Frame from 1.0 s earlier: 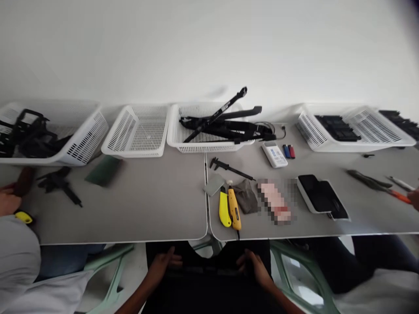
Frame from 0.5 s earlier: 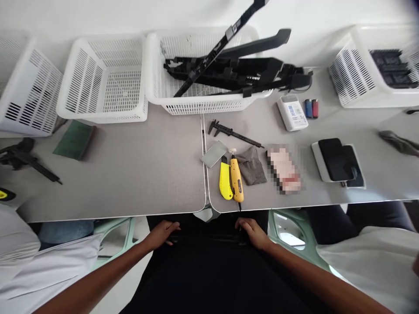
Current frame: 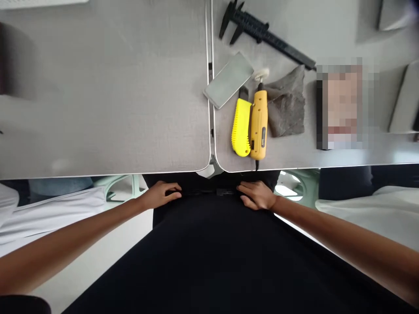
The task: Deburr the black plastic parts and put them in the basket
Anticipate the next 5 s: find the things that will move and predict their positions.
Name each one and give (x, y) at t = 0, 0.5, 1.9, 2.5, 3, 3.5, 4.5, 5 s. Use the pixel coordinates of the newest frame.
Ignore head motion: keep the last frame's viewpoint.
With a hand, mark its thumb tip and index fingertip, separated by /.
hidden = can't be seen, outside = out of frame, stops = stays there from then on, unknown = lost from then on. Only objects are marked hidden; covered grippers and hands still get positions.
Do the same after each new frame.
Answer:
long black plastic part: (211, 192) (211, 195) (210, 192) hidden hidden (160, 128) (183, 125) (192, 110)
black caliper: (265, 35) (265, 35) (265, 35) (265, 35) (265, 35) (234, 43) outside outside

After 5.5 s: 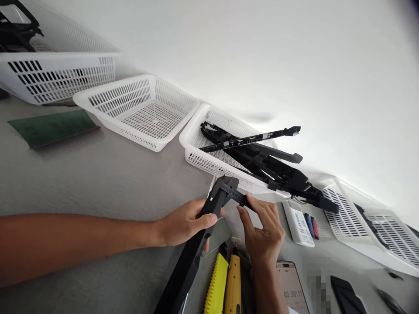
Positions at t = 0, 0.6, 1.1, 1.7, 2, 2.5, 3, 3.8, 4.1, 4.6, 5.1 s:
long black plastic part: (192, 253) (185, 253) (192, 252) (195, 248) (195, 249) (194, 249) (195, 249) (196, 246) (197, 241) (208, 223) (207, 214)
black caliper: (242, 200) (243, 203) (243, 202) (244, 200) (247, 201) (250, 202) (248, 202) (238, 207) (238, 199) (258, 198) (246, 204)
left hand: (223, 217)/(224, 219) (219, 224)/(220, 201) (211, 210)/(225, 237) (209, 203)/(229, 229) (211, 205)/(220, 236) (213, 206)/(220, 238) (212, 204)/(219, 235) (212, 199)/(218, 231) (218, 204)/(220, 236) (222, 217)/(218, 237) (216, 204)/(217, 225)
right hand: (240, 208)/(244, 195) (238, 207)/(244, 198) (239, 207)/(245, 199) (243, 206)/(250, 199) (248, 206)/(253, 200) (248, 207)/(257, 203) (246, 206)/(253, 199) (238, 213)/(240, 204) (239, 207)/(242, 197) (255, 204)/(265, 199) (243, 208)/(250, 202)

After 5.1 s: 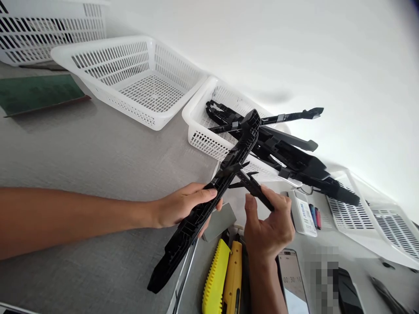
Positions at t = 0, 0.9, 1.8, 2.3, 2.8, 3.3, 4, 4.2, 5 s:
long black plastic part: (209, 199) (212, 196) (215, 195) (214, 187) (214, 186) (214, 184) (216, 183) (217, 184) (220, 195)
black caliper: (255, 189) (254, 190) (252, 193) (238, 186) (244, 186) (243, 189) (250, 192) (250, 192) (251, 195)
left hand: (220, 189)/(219, 210) (220, 190)/(219, 211) (222, 194)/(220, 213) (220, 187)/(222, 206) (220, 189)/(221, 210) (219, 187)/(217, 209) (221, 189)/(219, 209) (222, 191)/(220, 210) (227, 200)/(228, 221)
right hand: (249, 194)/(258, 188) (250, 196)/(258, 191) (250, 198)/(256, 193) (243, 196)/(240, 186) (246, 194)/(261, 176) (252, 195)/(245, 197) (262, 195)/(251, 205) (263, 194)/(254, 208) (264, 190)/(257, 209)

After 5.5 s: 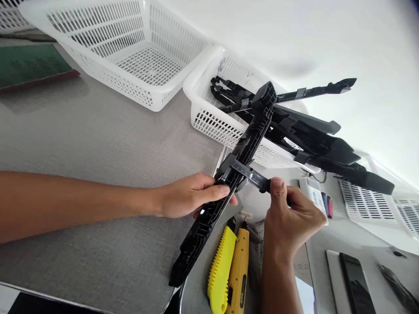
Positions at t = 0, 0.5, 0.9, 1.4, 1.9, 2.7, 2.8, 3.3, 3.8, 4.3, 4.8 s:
long black plastic part: (227, 181) (228, 173) (229, 168) (240, 148) (271, 141) (236, 114) (238, 115) (245, 120) (245, 115) (242, 114) (235, 113)
black caliper: (261, 181) (273, 177) (225, 232) (228, 209) (254, 187) (256, 171) stops
left hand: (235, 188)/(236, 210) (234, 180)/(231, 195) (233, 168)/(218, 181) (226, 159)/(215, 185) (232, 198)/(229, 208) (231, 190)/(210, 199) (229, 186)/(204, 197) (229, 178)/(196, 197) (228, 176)/(203, 196) (233, 182)/(204, 197) (237, 187)/(202, 205)
right hand: (276, 177)/(266, 198) (288, 180)/(272, 197) (231, 199)/(242, 218) (239, 188)/(246, 208) (268, 176)/(270, 206) (255, 181)/(262, 175) (253, 181)/(262, 171) (255, 179)/(262, 173) (251, 181)/(262, 174) (254, 180)/(263, 178) (254, 180)/(263, 178)

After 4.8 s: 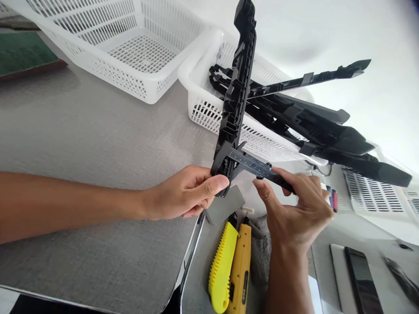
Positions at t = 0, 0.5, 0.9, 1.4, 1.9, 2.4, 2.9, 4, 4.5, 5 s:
long black plastic part: (236, 99) (237, 101) (237, 102) (238, 102) (239, 102) (234, 92) (229, 66) (225, 73) (208, 111) (206, 125)
black caliper: (257, 167) (256, 170) (257, 171) (257, 171) (257, 171) (261, 163) (230, 182) (228, 187) stops
left hand: (238, 182)/(201, 202) (237, 187)/(197, 211) (239, 192)/(194, 212) (232, 190)/(191, 208) (233, 189)/(191, 208) (223, 175)/(211, 191) (206, 166)/(206, 150) (195, 141)/(175, 148) (199, 149)/(192, 133) (199, 156)/(185, 156)
right hand: (256, 175)/(265, 172) (257, 176)/(264, 171) (256, 177)/(265, 173) (255, 177)/(263, 174) (256, 177)/(262, 174) (256, 172)/(261, 179) (240, 171)/(233, 174) (277, 242)/(294, 238) (288, 259)/(301, 246) (197, 234)/(210, 218)

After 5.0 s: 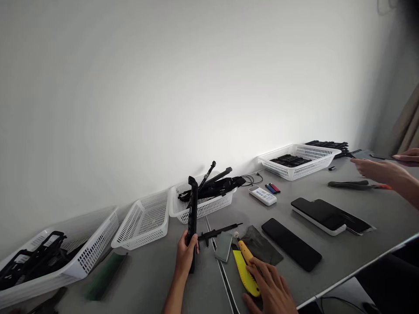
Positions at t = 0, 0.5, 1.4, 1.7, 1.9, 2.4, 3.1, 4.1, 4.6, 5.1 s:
long black plastic part: (192, 222) (193, 224) (192, 228) (193, 232) (194, 233) (195, 232) (193, 231) (199, 241) (200, 251) (198, 268)
yellow utility knife: (245, 270) (241, 270) (210, 233) (200, 218) (203, 220) (211, 223) (214, 222) (217, 217) (218, 218) (218, 223)
left hand: (197, 233)/(196, 240) (198, 232)/(198, 239) (192, 233)/(196, 236) (187, 232)/(196, 230) (187, 230)/(196, 227) (185, 229)/(198, 236) (179, 229)/(194, 227) (191, 229)/(200, 232) (194, 229)/(202, 232) (193, 228)/(201, 228)
right hand: (248, 291)/(243, 269) (247, 284)/(247, 276) (223, 234)/(214, 226) (212, 221)/(205, 223) (212, 229)/(208, 234) (211, 226)/(223, 233) (215, 223)/(226, 229) (218, 218)/(229, 225) (219, 219)/(229, 225) (218, 223)/(228, 229)

